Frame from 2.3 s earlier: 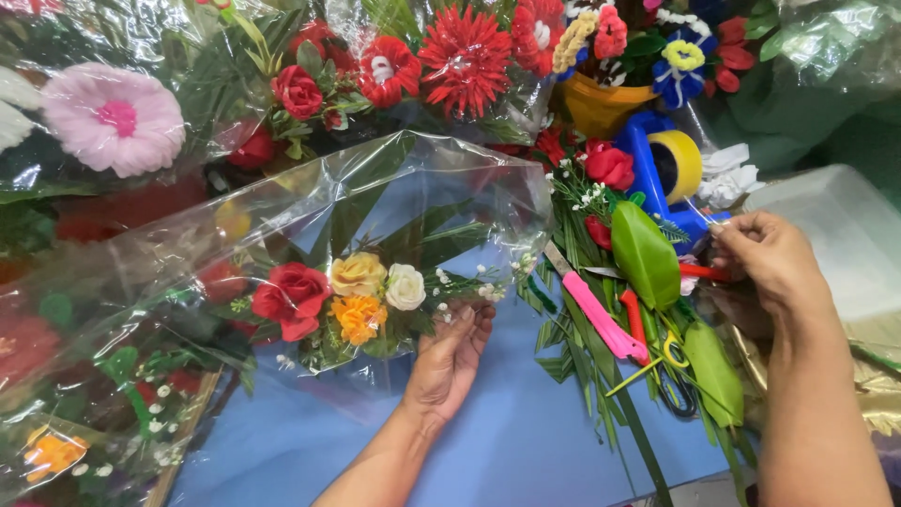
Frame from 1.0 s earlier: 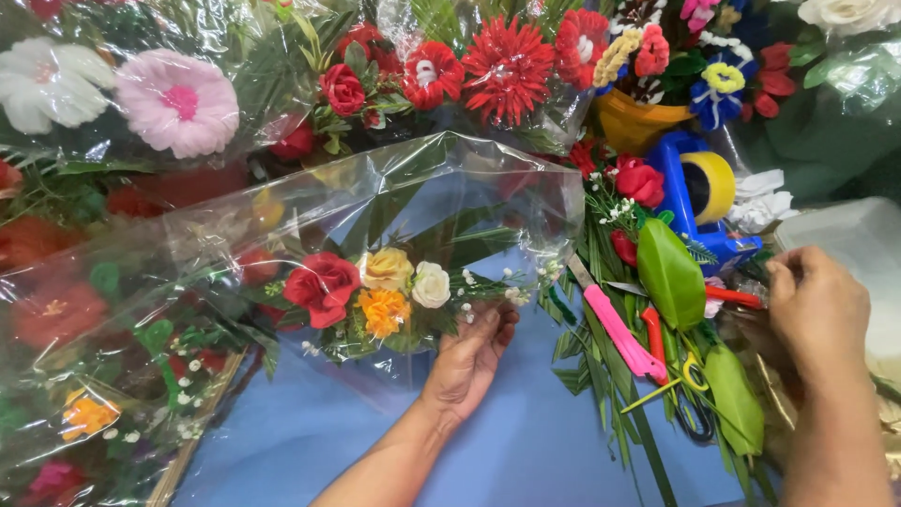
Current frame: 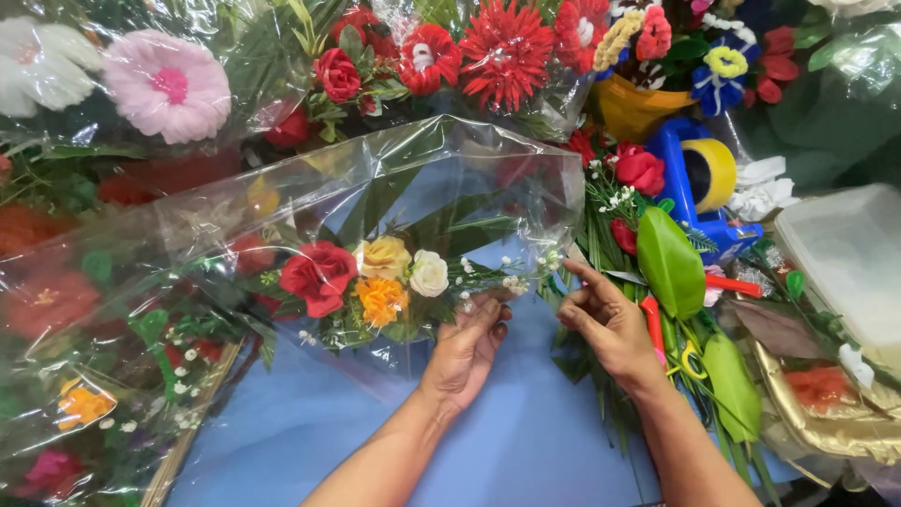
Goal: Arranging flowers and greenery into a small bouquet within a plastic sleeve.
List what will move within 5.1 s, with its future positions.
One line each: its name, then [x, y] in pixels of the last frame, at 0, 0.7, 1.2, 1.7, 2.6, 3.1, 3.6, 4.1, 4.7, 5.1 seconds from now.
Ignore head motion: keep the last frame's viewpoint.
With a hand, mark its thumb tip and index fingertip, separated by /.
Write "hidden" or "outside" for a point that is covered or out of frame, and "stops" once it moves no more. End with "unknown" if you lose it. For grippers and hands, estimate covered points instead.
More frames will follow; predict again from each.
piece of clear tape: [559, 270] [531, 289] hidden hidden hidden hidden hidden hidden hidden hidden
right hand: [564, 306]/[561, 276] [540, 295]/[537, 290] [536, 291]/[535, 288] [530, 292]/[539, 276] [531, 295]/[531, 281] [531, 292]/[530, 287] [536, 284]/[532, 270] [538, 286]/[535, 274] [540, 283]/[539, 265] [540, 293]/[539, 254]

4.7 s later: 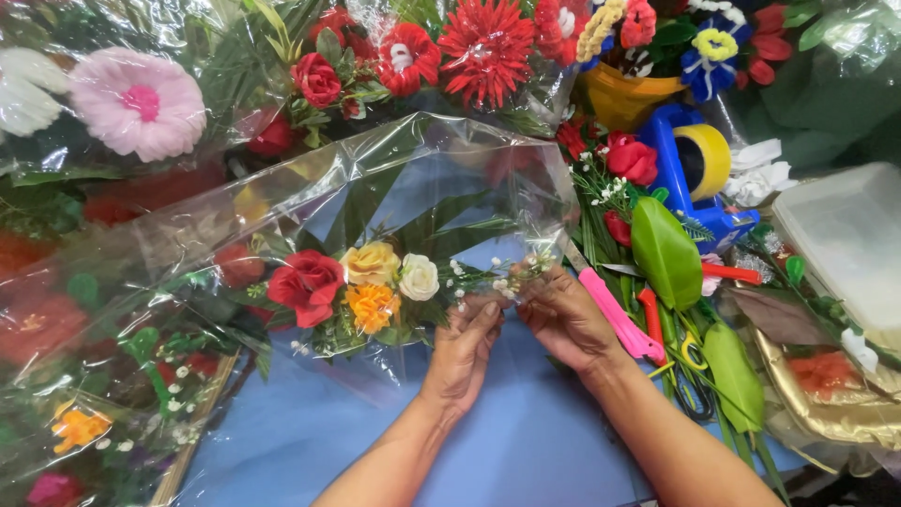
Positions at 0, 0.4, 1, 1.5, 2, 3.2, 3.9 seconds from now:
left hand: [499, 303]/[502, 298] [499, 303]/[502, 298] [499, 302]/[500, 296] [497, 299]/[494, 292] [497, 302]/[496, 297] [502, 321]/[500, 305] [485, 352]/[489, 339]
right hand: [527, 283]/[526, 265] [527, 294]/[525, 254] [523, 292]/[518, 238] [517, 298]/[514, 239] [520, 295]/[521, 249] [557, 263]/[542, 252] [511, 251]/[525, 223]

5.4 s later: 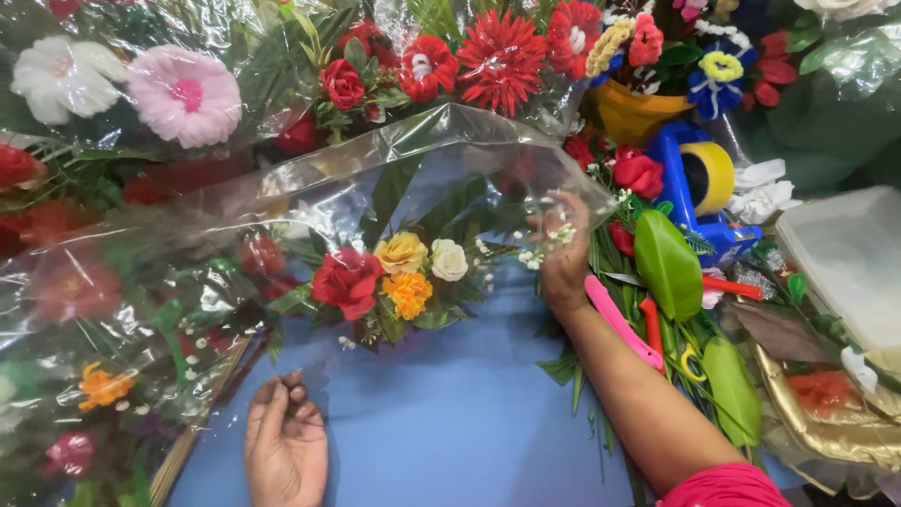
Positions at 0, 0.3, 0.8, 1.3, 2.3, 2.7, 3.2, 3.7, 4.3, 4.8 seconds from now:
flower bouquet in clear plastic sleeve: [403, 256] [411, 259] [410, 259] [409, 259] [411, 262] [411, 262] [410, 263] [418, 259] stops
left hand: [285, 391]/[277, 385] [275, 393]/[268, 386] [273, 387]/[273, 374] [269, 393]/[248, 358] [250, 326]/[237, 283] [250, 330]/[249, 287] [245, 334]/[293, 287] [260, 327]/[303, 284] [360, 451]/[355, 368] [317, 385]/[331, 373]
right hand: [551, 212]/[550, 196] [559, 209]/[552, 197] [557, 206]/[548, 197] [551, 209]/[550, 190] [560, 200]/[548, 197] [539, 213]/[540, 192] [507, 256]/[497, 235] [512, 258]/[501, 227] [502, 291]/[498, 281] [513, 308]/[501, 288]

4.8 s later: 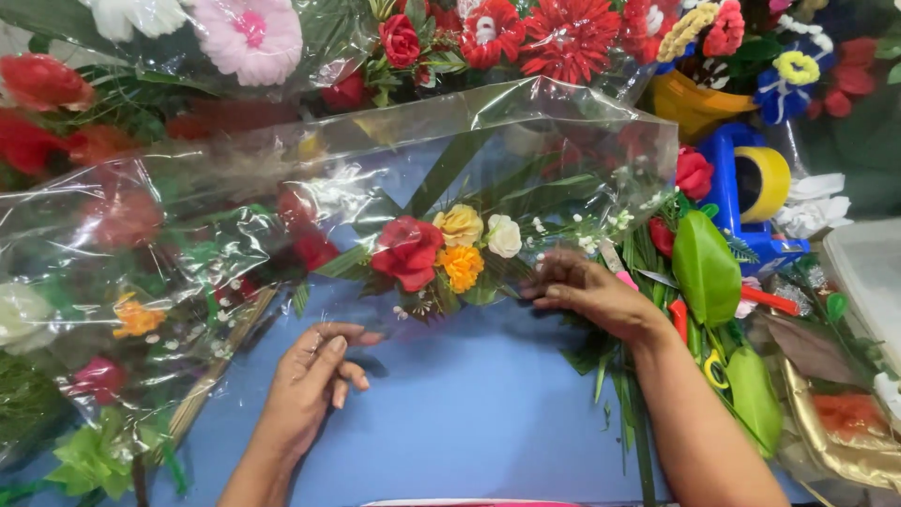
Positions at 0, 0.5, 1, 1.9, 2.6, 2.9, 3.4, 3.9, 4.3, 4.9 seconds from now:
left hand: [345, 344]/[359, 334] [326, 325]/[351, 316] [344, 319]/[340, 316] [370, 318]/[361, 315] [382, 309]/[376, 285] [381, 308]/[372, 286] [372, 308]/[364, 286] stops
right hand: [547, 292]/[536, 271] [534, 279]/[533, 274] [526, 269]/[523, 268] [537, 255]/[540, 249] [542, 257]/[537, 254] [546, 267]/[545, 266] [653, 285]/[647, 287] [782, 224]/[788, 237] [792, 224]/[803, 230] [798, 254]/[800, 262]

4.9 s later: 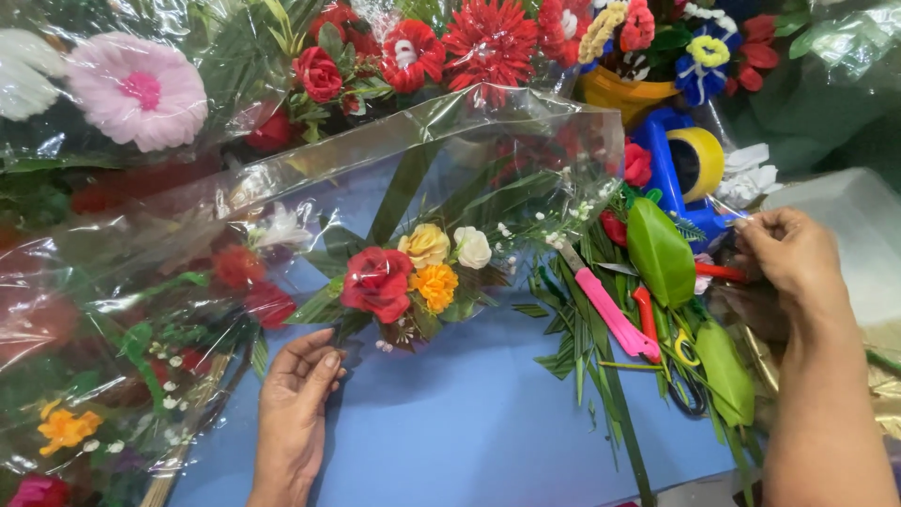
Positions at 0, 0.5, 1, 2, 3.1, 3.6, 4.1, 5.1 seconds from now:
piece of clear tape: [729, 210] [720, 217] [727, 215] [730, 219] [728, 222] [737, 229] [644, 284] [432, 376]
left hand: [335, 358]/[327, 335] [335, 357]/[327, 336] [338, 354]/[333, 340] [341, 354]/[336, 351] stops
right hand: [741, 223]/[744, 231] [732, 228]/[733, 235] [734, 228]/[735, 237] [733, 229]/[730, 239] [735, 233]/[736, 239] [747, 238]/[752, 234] [657, 301]/[649, 301] [439, 378]/[464, 359]

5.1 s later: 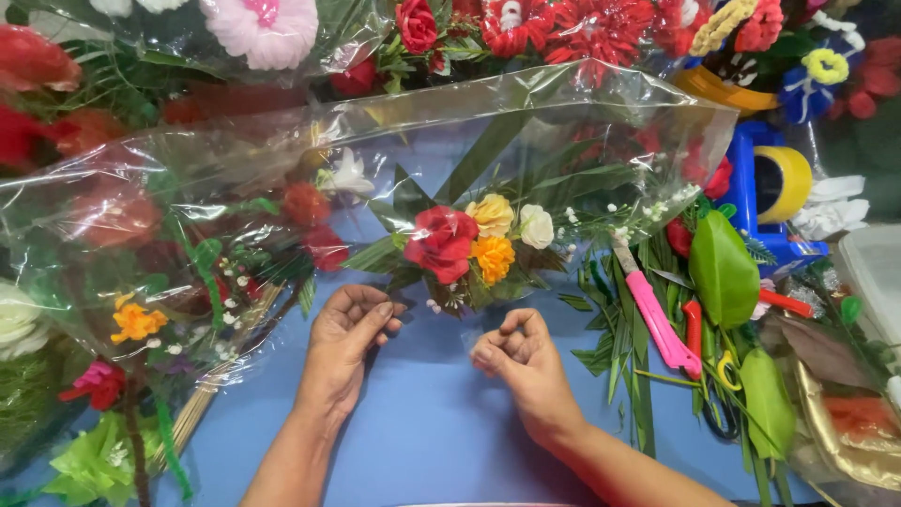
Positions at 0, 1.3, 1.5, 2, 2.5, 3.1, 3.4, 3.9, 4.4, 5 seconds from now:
piece of clear tape: [473, 345] [463, 321] hidden hidden hidden hidden hidden hidden hidden hidden
left hand: [390, 308]/[383, 301] [389, 307]/[383, 301] [389, 307]/[384, 301] [391, 311]/[383, 304] [451, 324]/[451, 325] [447, 323]/[435, 318] [447, 315]/[437, 315] [449, 315]/[436, 313] stops
right hand: [481, 348]/[507, 334] [470, 316]/[473, 317] [470, 316]/[474, 319] [467, 314]/[467, 314] [466, 316]/[466, 317] [468, 319]/[468, 319] [467, 323]/[470, 317] [464, 320]/[464, 311] [465, 319]/[466, 313] [469, 326]/[472, 304]

